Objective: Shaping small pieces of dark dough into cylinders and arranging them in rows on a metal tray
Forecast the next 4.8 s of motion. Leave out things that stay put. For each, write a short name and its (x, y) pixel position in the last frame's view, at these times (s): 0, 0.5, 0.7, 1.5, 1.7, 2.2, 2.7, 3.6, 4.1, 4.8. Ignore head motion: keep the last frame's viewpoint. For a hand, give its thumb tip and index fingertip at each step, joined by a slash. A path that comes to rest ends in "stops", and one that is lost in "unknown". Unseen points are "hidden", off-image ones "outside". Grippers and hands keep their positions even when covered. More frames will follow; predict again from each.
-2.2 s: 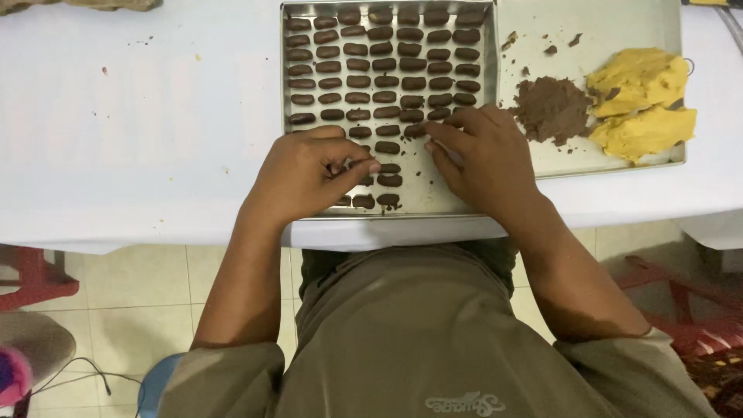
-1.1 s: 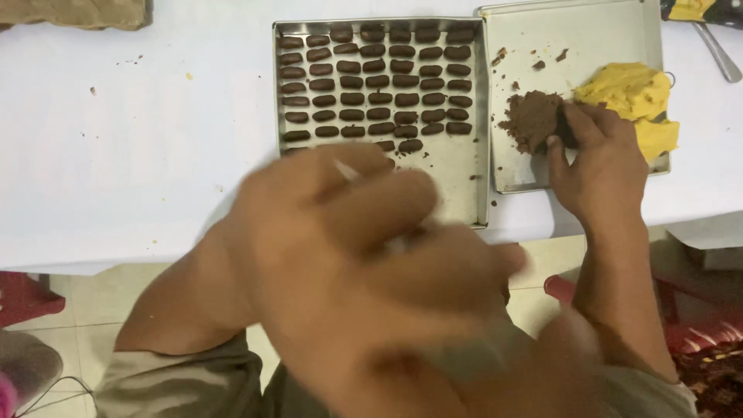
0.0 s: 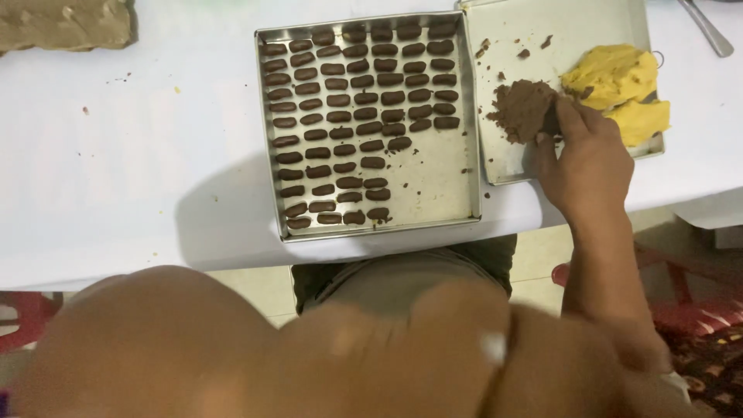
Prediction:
small dark dough cylinder: hidden hidden (546, 141) (369, 96) (357, 99) hidden hidden hidden hidden (358, 99)
left hand: (500, 394)/(469, 328) (411, 134)/(417, 131) (414, 125)/(395, 125) (319, 21)/(404, 19) (304, 23)/(369, 20) (268, 36)/outside (238, 40)/outside (241, 48)/outside (243, 56)/outside (308, 27)/(391, 17)
right hand: (545, 139)/(560, 98) (545, 139)/(554, 131) (549, 144)/(555, 144) (383, 93)/(368, 93) (360, 104)/(368, 99) (355, 123)/(342, 61) (337, 184)/(308, 132) (356, 192)/(322, 142) (353, 168)/(332, 101) (358, 126)/(349, 83)

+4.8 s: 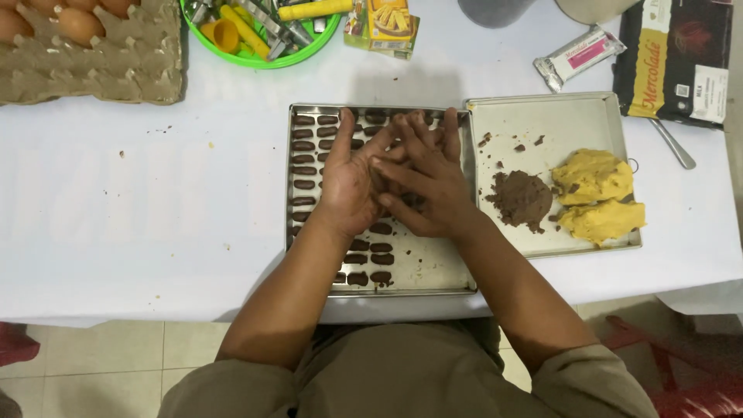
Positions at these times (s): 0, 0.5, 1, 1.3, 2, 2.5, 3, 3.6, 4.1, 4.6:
left hand: (342, 111)/(413, 112) (340, 120)/(411, 127) (344, 112)/(416, 120) (333, 109)/(405, 104) (287, 121)/(356, 93) (285, 122)/(361, 89) (285, 120)/(365, 84) (307, 124)/(397, 98) (283, 119)/(365, 72) (294, 118)/(377, 81)
right hand: (374, 197)/(371, 160) (374, 197)/(370, 163) (372, 192)/(373, 169) (376, 196)/(363, 169) (366, 231)/(342, 193) (381, 203)/(365, 158) (375, 235)/(352, 185) (369, 209)/(356, 152) (381, 194)/(377, 139) (365, 253)/(340, 207)

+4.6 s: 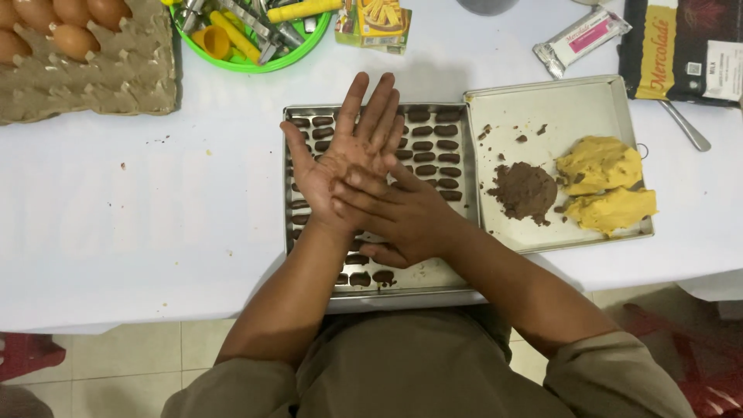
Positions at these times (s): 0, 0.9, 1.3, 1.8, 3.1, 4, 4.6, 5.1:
small dark dough cylinder: hidden (361, 165) (349, 168) (361, 169) (357, 171) (372, 173) (424, 159) (431, 205)
left hand: (282, 118)/(364, 76) (290, 116)/(371, 80) (283, 122)/(363, 79) (301, 110)/(382, 85) (287, 122)/(368, 79) (322, 109)/(398, 97) (284, 114)/(355, 80) (280, 117)/(352, 82)
right hand: (361, 249)/(334, 205) (375, 194)/(364, 152) (367, 218)/(351, 161) (380, 182)/(372, 148) (370, 213)/(356, 155) (372, 185)/(365, 153) (423, 172)/(428, 139) (447, 219)/(441, 199)

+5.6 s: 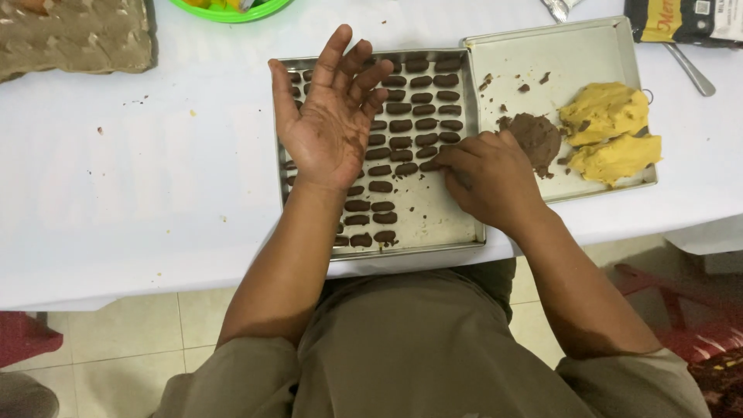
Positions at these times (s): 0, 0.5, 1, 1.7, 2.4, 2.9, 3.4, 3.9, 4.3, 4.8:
small dark dough cylinder: hidden hidden hidden hidden hidden (547, 88) (525, 80) (512, 93) (502, 79) (365, 106)
left hand: (271, 69)/(349, 32) (269, 70)/(347, 35) (271, 72)/(347, 43) (269, 70)/(343, 42) (272, 71)/(347, 44) (272, 73)/(351, 46) (270, 70)/(343, 45) (270, 71)/(345, 44) (275, 68)/(358, 45) (301, 63)/(383, 48)
right hand: (448, 171)/(438, 162) (549, 146)/(550, 129) (527, 176)/(560, 146) (497, 135)/(507, 140) (499, 143)/(501, 137) (552, 91)/(557, 70) (539, 82)/(536, 74) (504, 105)/(518, 91) (498, 87)/(503, 78) (377, 123)/(367, 91)

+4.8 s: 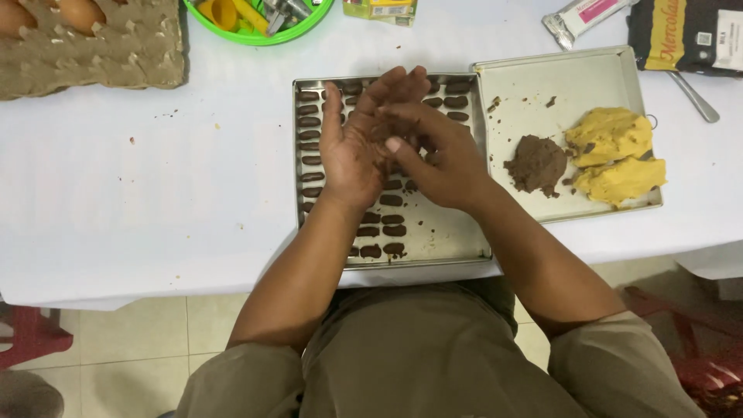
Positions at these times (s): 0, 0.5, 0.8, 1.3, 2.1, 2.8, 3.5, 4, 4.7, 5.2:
small dark dough cylinder: (382, 125) (370, 134) hidden hidden hidden hidden hidden (342, 147) (357, 143) (367, 140)
left hand: (326, 85)/(401, 74) (326, 87)/(399, 66) (328, 86)/(379, 75) (292, 80)/(371, 42) (260, 99)/(333, 36) (299, 92)/(384, 50) (257, 94)/(338, 25) (265, 92)/(346, 28) (282, 86)/(361, 38) (318, 78)/(394, 56)
right hand: (393, 142)/(385, 112) (394, 141)/(370, 120) (380, 163)/(369, 118) (355, 218)/(330, 170) (363, 208)/(340, 166) (365, 181)/(354, 114) (362, 203)/(343, 159) (355, 222)/(333, 178) (362, 196)/(344, 126) (390, 154)/(393, 109)

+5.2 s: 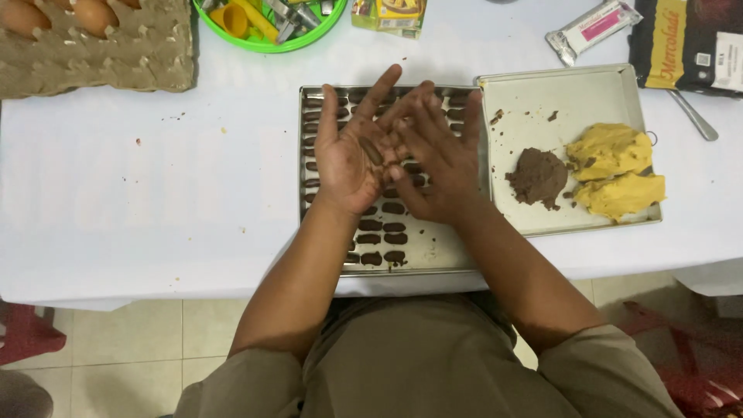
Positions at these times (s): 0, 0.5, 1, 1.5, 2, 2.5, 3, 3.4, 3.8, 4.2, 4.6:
small dark dough cylinder: (370, 151) (383, 159) (387, 163) (386, 162) (377, 161) (369, 160) (360, 159) (375, 163) (416, 152) (425, 205) (417, 208)
left hand: (324, 89)/(400, 70) (354, 89)/(430, 90) (364, 94)/(433, 99) (357, 91)/(425, 95) (300, 97)/(378, 62) (283, 102)/(363, 54) (287, 100)/(368, 56) (302, 116)/(380, 62) (288, 119)/(361, 58) (281, 120)/(355, 60) (281, 122)/(357, 63)
right hand: (393, 165)/(397, 122) (380, 174)/(380, 138) (381, 172)/(378, 146) (380, 167)/(378, 148) (366, 212)/(348, 166) (369, 186)/(359, 131) (386, 177)/(376, 128) (372, 170)/(372, 158) (414, 160)/(421, 152) (423, 210)/(429, 202) (415, 213)/(421, 203)

